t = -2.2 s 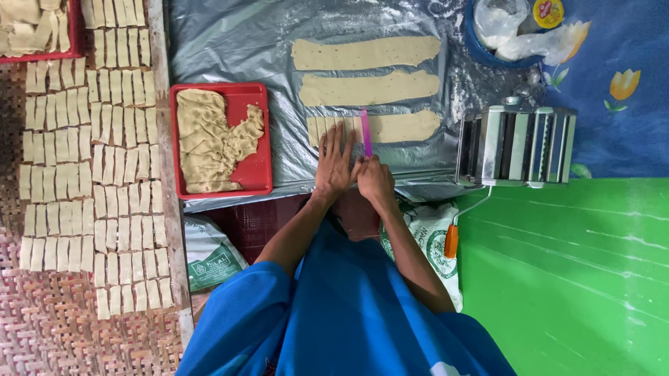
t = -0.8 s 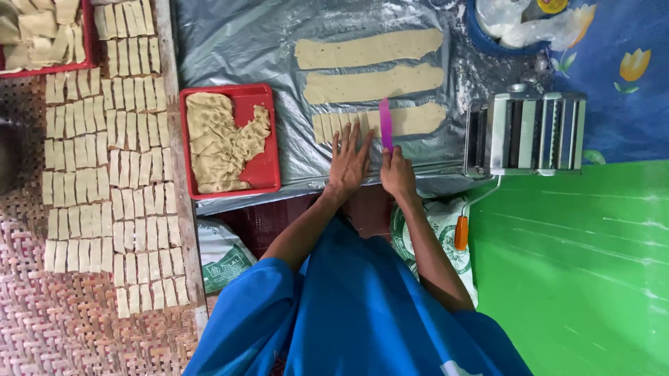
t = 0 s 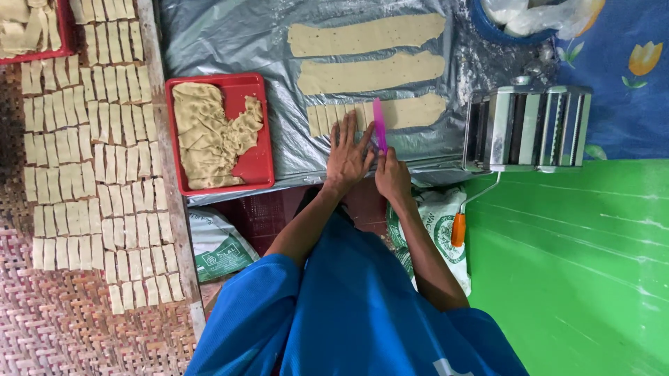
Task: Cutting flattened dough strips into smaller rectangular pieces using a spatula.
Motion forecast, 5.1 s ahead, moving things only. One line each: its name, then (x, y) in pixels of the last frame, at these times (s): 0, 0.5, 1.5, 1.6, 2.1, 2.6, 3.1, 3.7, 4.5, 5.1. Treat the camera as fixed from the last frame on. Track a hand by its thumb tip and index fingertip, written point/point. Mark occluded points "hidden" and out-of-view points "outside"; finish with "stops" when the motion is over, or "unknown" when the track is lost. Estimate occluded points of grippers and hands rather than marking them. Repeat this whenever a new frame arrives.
pink plastic spatula: (380, 133) (381, 132) (380, 132) (380, 136) (391, 154) (391, 133) (390, 133) (389, 133) (389, 131) (407, 148)
right hand: (381, 154)/(384, 152) (379, 154)/(383, 156) (379, 153)/(381, 162) (380, 161)/(381, 168) (391, 174)/(394, 182) (393, 154)/(395, 156) (393, 155)/(396, 155) (385, 156)/(388, 161) (381, 153)/(387, 161) (402, 175)/(402, 175)

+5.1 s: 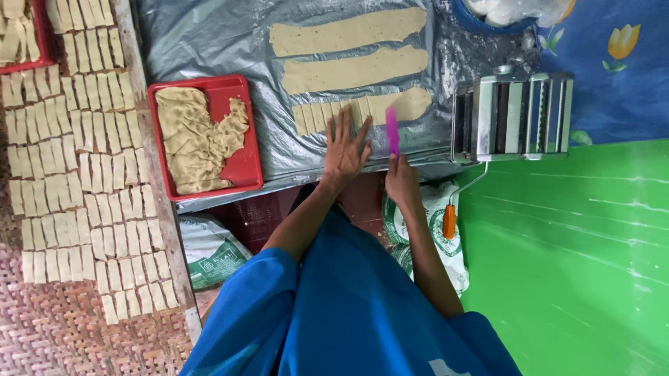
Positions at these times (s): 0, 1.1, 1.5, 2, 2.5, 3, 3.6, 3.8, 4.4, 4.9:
pink plastic spatula: (393, 138) (384, 124) (383, 121) (381, 118) (389, 144) (399, 131) (394, 124) (392, 121) (391, 117) (399, 151)
left hand: (369, 141)/(369, 117) (376, 144)/(377, 115) (377, 142)/(376, 116) (377, 144)/(376, 117) (376, 144)/(368, 115) (379, 144)/(382, 117) (386, 146)/(388, 118) stops
right hand: (389, 165)/(390, 166) (386, 145)/(389, 142) (382, 140)/(387, 146) (377, 141)/(384, 144) (392, 165)/(394, 167) (397, 149)/(401, 147) (392, 146)/(396, 141) (390, 146)/(396, 143) (387, 143)/(396, 139) (403, 169)/(406, 171)

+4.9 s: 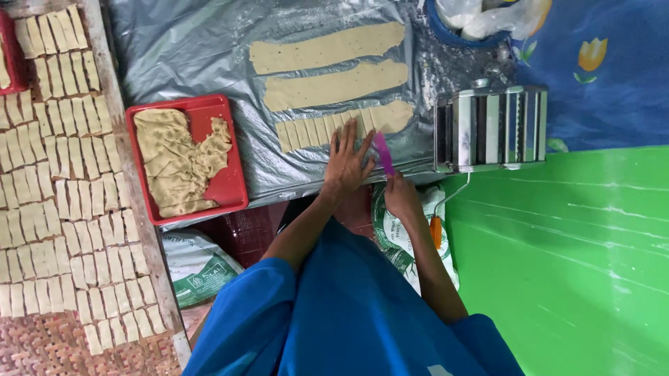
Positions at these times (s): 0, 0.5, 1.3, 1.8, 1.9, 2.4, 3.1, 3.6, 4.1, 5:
pink plastic spatula: (385, 159) (384, 134) (384, 131) (382, 129) (382, 127) (383, 126) (401, 135) (396, 128) (396, 125) (400, 136)
left hand: (373, 157)/(374, 131) (374, 156)/(377, 129) (379, 157)/(379, 129) (379, 155)/(377, 130) (380, 157)/(378, 129) (377, 162)/(377, 131) (386, 150)/(390, 127) (393, 150)/(393, 122) stops
right hand: (389, 176)/(392, 178) (387, 152)/(389, 153) (381, 156)/(393, 146) (385, 152)/(393, 144) (384, 154)/(391, 144) (385, 148)/(391, 144) (400, 160)/(403, 155) (397, 148)/(400, 148) (391, 149)/(399, 148) (398, 160)/(402, 154)

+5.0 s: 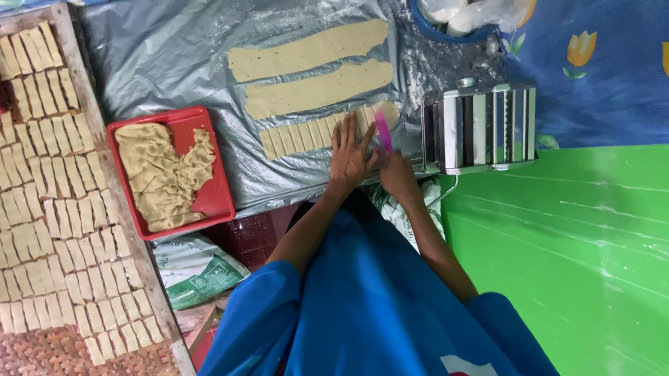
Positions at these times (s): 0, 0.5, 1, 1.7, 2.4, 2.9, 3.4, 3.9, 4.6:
pink plastic spatula: (385, 136) (392, 124) (390, 125) (389, 122) (408, 141) (416, 153) (350, 166) (311, 168) (276, 123)
rounded dough end scrap: (390, 111) (390, 111) (390, 111) (390, 111) (395, 114) (399, 111) (271, 139) hidden hidden
left hand: (378, 150)/(374, 123) (385, 151)/(385, 122) (387, 147)/(385, 121) (392, 154)/(388, 123) (388, 118)/(388, 99) (402, 110)/(396, 104) (275, 142)/(269, 141) (226, 135)/(227, 132) (200, 176)/(186, 163)
right hand: (383, 160)/(387, 154) (392, 142)/(395, 145) (389, 147)/(394, 142) (388, 148)/(395, 138) (407, 159)/(405, 166) (411, 173)/(404, 180) (357, 184)/(360, 191) (321, 186)/(327, 189) (278, 140)/(286, 148)

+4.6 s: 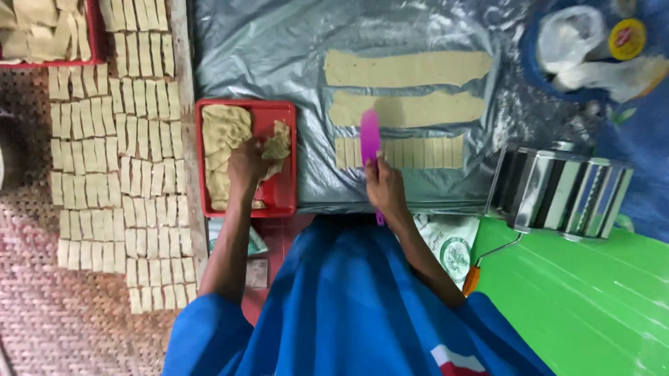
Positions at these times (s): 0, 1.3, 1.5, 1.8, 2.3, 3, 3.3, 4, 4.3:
pink plastic spatula: (370, 146) (364, 129) (363, 133) (364, 142) (370, 149) (366, 141) (365, 143) (388, 147) (385, 147)
left hand: (272, 163)/(263, 147) (352, 130)/(358, 110) (355, 132)/(357, 109) (357, 128)/(357, 109) (354, 122)/(352, 119) (285, 156)/(284, 153) (290, 164)/(284, 146) (355, 104)/(353, 103) (349, 105)/(350, 105)
right hand: (367, 163)/(370, 171) (357, 144)/(363, 151) (358, 150)/(360, 153) (357, 161)/(364, 168) (366, 172)/(366, 181) (366, 161)/(366, 169) (365, 161)/(367, 171) (388, 164)/(385, 172) (383, 163)/(384, 171)

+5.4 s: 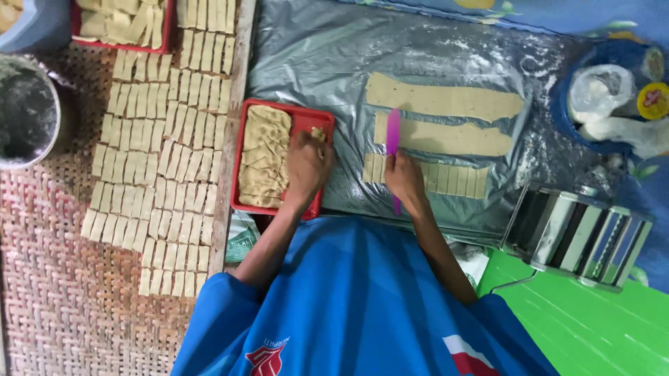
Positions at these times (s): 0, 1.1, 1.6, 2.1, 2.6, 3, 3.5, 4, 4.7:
pink plastic spatula: (393, 141) (387, 137) (387, 142) (387, 160) (388, 155) (396, 136) (396, 138) (394, 139) (393, 157)
left hand: (329, 151)/(325, 152) (377, 140)/(387, 117) (377, 139)/(386, 118) (379, 136)/(387, 116) (378, 139)/(383, 114) (381, 139)/(388, 118) (386, 139)/(392, 119) (383, 145)/(392, 119) (385, 145)/(392, 117)
right hand: (389, 154)/(391, 161) (382, 156)/(383, 158) (377, 162)/(380, 168) (380, 178)/(382, 188) (383, 171)/(384, 181) (389, 152)/(390, 160) (391, 155)/(393, 160) (383, 154)/(385, 165) (387, 176)/(390, 186)

